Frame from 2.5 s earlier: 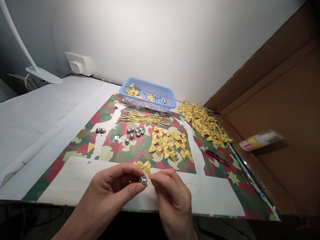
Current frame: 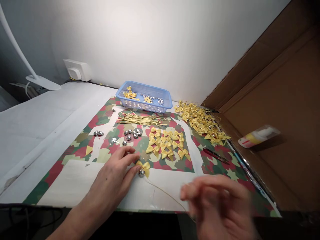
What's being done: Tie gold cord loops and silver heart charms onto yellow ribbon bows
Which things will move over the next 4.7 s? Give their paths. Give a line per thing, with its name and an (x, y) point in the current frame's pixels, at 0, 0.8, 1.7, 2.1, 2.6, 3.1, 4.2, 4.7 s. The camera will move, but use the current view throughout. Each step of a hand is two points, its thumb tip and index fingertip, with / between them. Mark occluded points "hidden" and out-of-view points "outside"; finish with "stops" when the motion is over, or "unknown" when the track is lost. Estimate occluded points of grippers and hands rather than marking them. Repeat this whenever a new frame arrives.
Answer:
yellow ribbon bow: (143, 167) (145, 167) (146, 169) (146, 168) (146, 166) (147, 170) (147, 172) (150, 182)
silver heart charm: (142, 172) (144, 177) (144, 178) (143, 177) (144, 176) (145, 178) (144, 179) (141, 185)
needle with yellow thread: (167, 194) (152, 184) (149, 182) (147, 178) hidden hidden (155, 175) (158, 167)
left hand: (136, 162)/(139, 161) (140, 169)/(143, 169) (137, 171)/(143, 175) (134, 172)/(144, 176) (132, 176)/(142, 175) (134, 176)/(142, 175) (136, 175)/(144, 177) (139, 177)/(149, 185)
right hand: (196, 179)/(192, 180) (167, 177)/(154, 171) (159, 170)/(152, 175) (156, 175)/(148, 183) (156, 183)/(148, 179) (159, 182)/(147, 178) (155, 173)/(156, 170) (141, 175)/(145, 178)

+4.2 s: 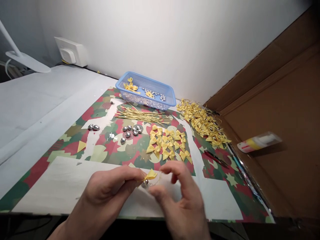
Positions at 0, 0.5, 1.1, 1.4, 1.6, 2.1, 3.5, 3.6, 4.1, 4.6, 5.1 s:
yellow ribbon bow: (150, 176) (154, 188) (148, 188) (147, 194) (148, 204) (152, 188) (154, 187) (154, 188) (149, 187) (146, 200) (152, 209)
silver heart charm: (145, 183) (141, 191) (136, 205) (132, 214) (142, 210) (150, 191) (148, 197) (149, 198) (143, 197) (143, 213) (144, 216)
needle with yellow thread: (157, 179) (159, 169) (161, 161) (191, 139) (206, 139) (168, 183) hidden hidden (168, 191) hidden hidden
left hand: (136, 177)/(145, 182) (139, 180)/(152, 193) (145, 181)/(146, 171) (144, 185)/(145, 176) (144, 194)/(144, 184) (146, 185)/(151, 192) (141, 189)/(147, 187) (141, 189)/(146, 190) (136, 186)/(144, 186) (141, 202)/(145, 198) (142, 196)/(148, 213)
right hand: (157, 177)/(159, 174) (143, 179)/(147, 183) (178, 126)/(184, 134) (211, 122)/(212, 128) (222, 124)/(219, 127) (178, 186)/(174, 185) (153, 201)/(149, 206) (147, 203)/(145, 205) (160, 204)/(151, 205) (148, 196)/(141, 198) (155, 182)/(153, 197)

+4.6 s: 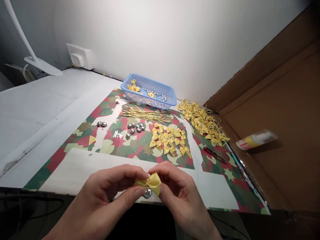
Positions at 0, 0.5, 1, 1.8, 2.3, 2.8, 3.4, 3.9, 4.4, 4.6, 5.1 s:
yellow ribbon bow: (150, 183) (155, 190) (145, 178) (149, 186) (148, 192) (147, 179) (152, 177) (148, 177) (148, 183) stops
silver heart charm: (147, 193) (149, 196) (145, 185) (144, 189) (144, 194) (148, 190) (151, 185) (146, 181) (147, 189) (146, 192) (147, 184)
left hand: (146, 184)/(149, 181) (147, 180)/(152, 194) (144, 182)/(148, 167) (147, 187)/(149, 184) (150, 194)/(151, 157) (149, 183)/(145, 181) (150, 174)/(149, 182) (152, 183)/(153, 162) (151, 182)/(152, 172) (148, 174)/(147, 173) (147, 181)/(146, 181)
right hand: (151, 180)/(145, 182) (157, 169)/(156, 181) (153, 174)/(150, 189) (156, 178)/(151, 182) (159, 175)/(152, 172) (151, 178)/(153, 193) (157, 177)/(154, 191) (156, 183)/(155, 189) (151, 177)/(155, 193) (150, 180)/(154, 192) (158, 178)/(156, 191)

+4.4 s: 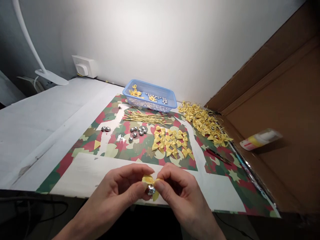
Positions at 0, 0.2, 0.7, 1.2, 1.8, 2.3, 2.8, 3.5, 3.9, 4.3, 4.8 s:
yellow ribbon bow: (151, 184) (150, 184) (152, 184) (149, 186) (151, 187) (151, 187) (147, 194) (153, 200) (157, 181) (152, 172) (151, 166)
silver heart charm: (150, 190) (150, 193) (150, 185) (148, 194) (147, 188) (148, 189) (143, 193) (149, 198) (149, 182) (150, 173) (149, 172)
needle with yellow thread: hidden hidden hidden hidden hidden hidden (158, 183) (159, 182) (160, 181) (160, 181) (171, 168)
left hand: (154, 183)/(154, 174) (151, 176)/(150, 175) (150, 182)/(149, 182) (152, 194)/(148, 183) (149, 186)/(148, 196) (150, 184)/(150, 177) (147, 185)/(147, 182) (155, 186)/(158, 169) (146, 173)/(154, 171) (149, 165)/(154, 164) (150, 160)/(153, 158)
right hand: (154, 178)/(159, 194) (153, 181)/(157, 194) (160, 180)/(159, 192) (157, 183)/(160, 198) (156, 185)/(155, 201) (155, 179)/(155, 198) (161, 179)/(154, 182) (159, 186)/(150, 180) (168, 179)/(166, 193) (167, 168)/(158, 167) (177, 158)/(169, 154)

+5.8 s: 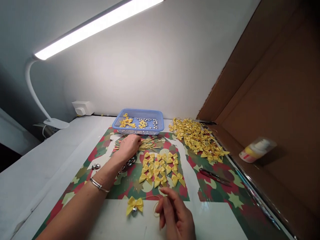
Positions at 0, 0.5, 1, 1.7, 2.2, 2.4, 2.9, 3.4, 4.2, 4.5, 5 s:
gold cord: hidden hidden (134, 134) (155, 200) (142, 228) (142, 226) (141, 222) (138, 230) (140, 223) (138, 219) (137, 231)
needle with yellow thread: (157, 204) (156, 203) (156, 205) hidden hidden hidden hidden (148, 205) (149, 203) (143, 215) (148, 206)
left hand: (144, 141)/(143, 137) (139, 136)/(137, 135) (135, 130)/(134, 132) (141, 189)/(141, 196) (139, 215)/(137, 239) (138, 219)/(142, 224) (136, 217)/(141, 220) (138, 219)/(148, 216) (131, 213)/(136, 219) (132, 212)/(137, 216) (133, 216)/(141, 224)
right hand: (166, 194)/(158, 190) (168, 193)/(162, 183) (165, 193)/(160, 180) (162, 188)/(157, 190) (149, 210)/(142, 204) (156, 216)/(140, 197) (157, 218)/(143, 195) (149, 221)/(139, 207) (153, 219)/(140, 208) (152, 214)/(141, 197) (145, 219)/(140, 229)

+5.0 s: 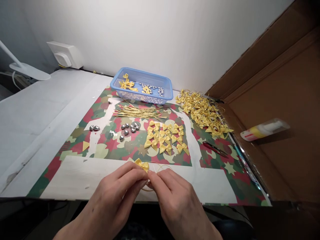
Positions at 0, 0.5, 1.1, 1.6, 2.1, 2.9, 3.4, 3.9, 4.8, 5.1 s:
yellow ribbon bow: (142, 165) (142, 165) (142, 165) (142, 165) (142, 165) (142, 165) (142, 165) (140, 166) (141, 174) (140, 175)
gold cord: (147, 189) (150, 203) (150, 188) (151, 196) (146, 195) (142, 195) (139, 198) (134, 186) (136, 191) (136, 192)
needle with yellow thread: (156, 169) (158, 168) (158, 169) (153, 176) (158, 168) hidden hidden hidden hidden hidden
left hand: (142, 177)/(152, 184) (142, 182)/(150, 181) (139, 180)/(149, 184) (144, 177)/(146, 189) (141, 183)/(143, 199) (140, 180)/(140, 193) (138, 180)/(142, 195) (131, 168)/(135, 176) (135, 174)/(141, 186) (135, 177)/(141, 187)
right hand: (155, 180)/(148, 186) (158, 181)/(150, 189) (158, 178)/(152, 188) (157, 188)/(155, 163) (153, 180)/(147, 191) (153, 183)/(142, 185) (151, 182)/(146, 194) (152, 166)/(146, 166) (151, 183)/(143, 180) (152, 177)/(145, 188)

